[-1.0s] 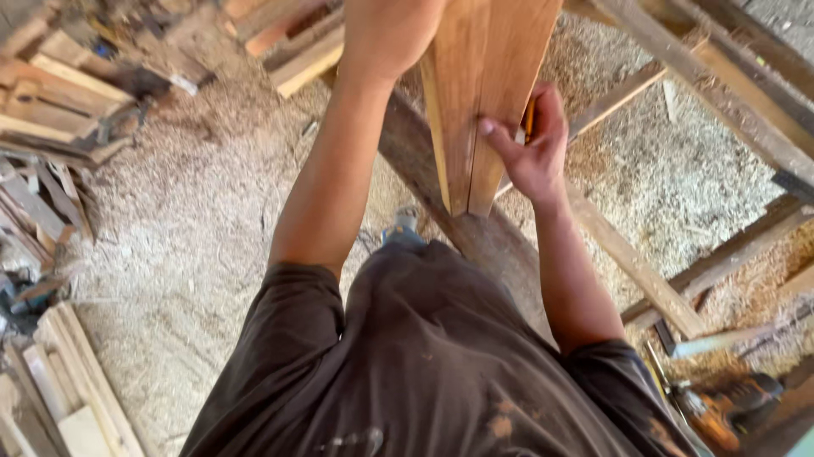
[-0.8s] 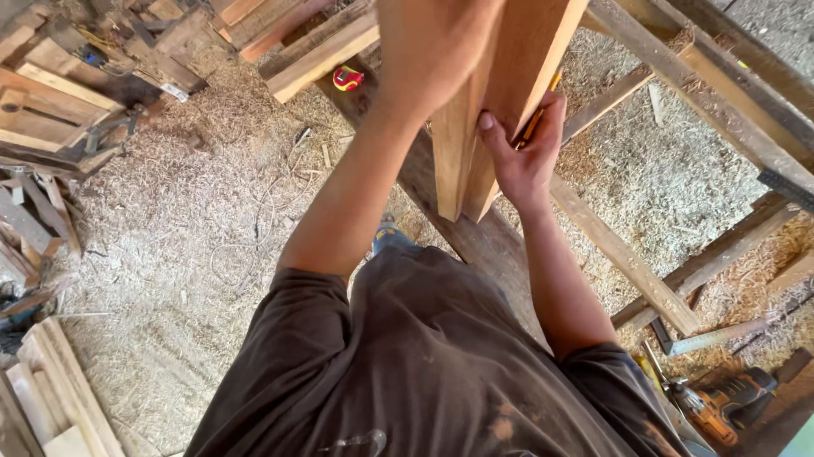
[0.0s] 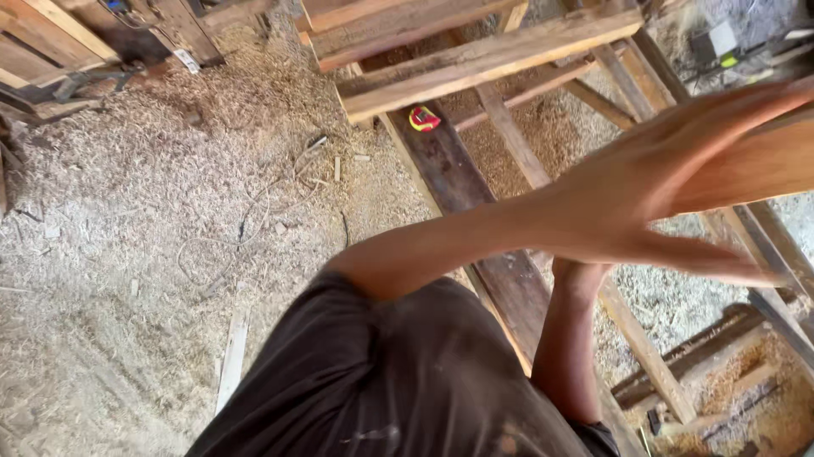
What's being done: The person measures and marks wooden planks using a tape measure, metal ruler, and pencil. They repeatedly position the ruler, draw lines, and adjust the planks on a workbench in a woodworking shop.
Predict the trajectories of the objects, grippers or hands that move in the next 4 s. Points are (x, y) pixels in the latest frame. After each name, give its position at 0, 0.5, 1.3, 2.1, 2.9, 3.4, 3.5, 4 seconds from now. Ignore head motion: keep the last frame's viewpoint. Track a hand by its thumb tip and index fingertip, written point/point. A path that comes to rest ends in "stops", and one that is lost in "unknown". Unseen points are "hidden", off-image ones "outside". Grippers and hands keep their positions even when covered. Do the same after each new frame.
pair of reddish-brown planks: (731, 171) (603, 127) (560, 129) (560, 129) (560, 141) (501, 48) (475, 30) outside
pair of pale, dark-stained planks: (490, 61) (490, 61) (498, 14) outside outside outside outside hidden
yellow pencil: hidden hidden (520, 25) outside hidden hidden hidden hidden
left hand: (704, 268)/(742, 119) (371, 215)/(366, 155) (394, 121)/(386, 64) (355, 58)/(347, 3) (408, 150)/(420, 168) (321, 97)/(343, 118) (311, 81)/(335, 103) outside/(328, 20)
right hand: (588, 219)/(603, 179) (538, 120)/(528, 143) (508, 75)/(512, 23) (496, 5)/outside (545, 146)/(531, 148) (475, 47)/(478, 63) (464, 11)/(466, 29) outside

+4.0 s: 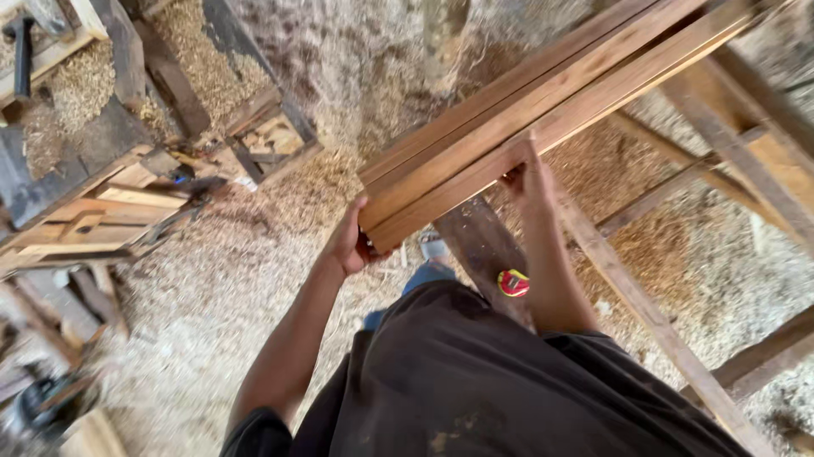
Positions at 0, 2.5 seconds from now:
pair of reddish-brown planks: (547, 127) (452, 148)
left hand: (362, 197)/(387, 212) (283, 408)/(292, 413)

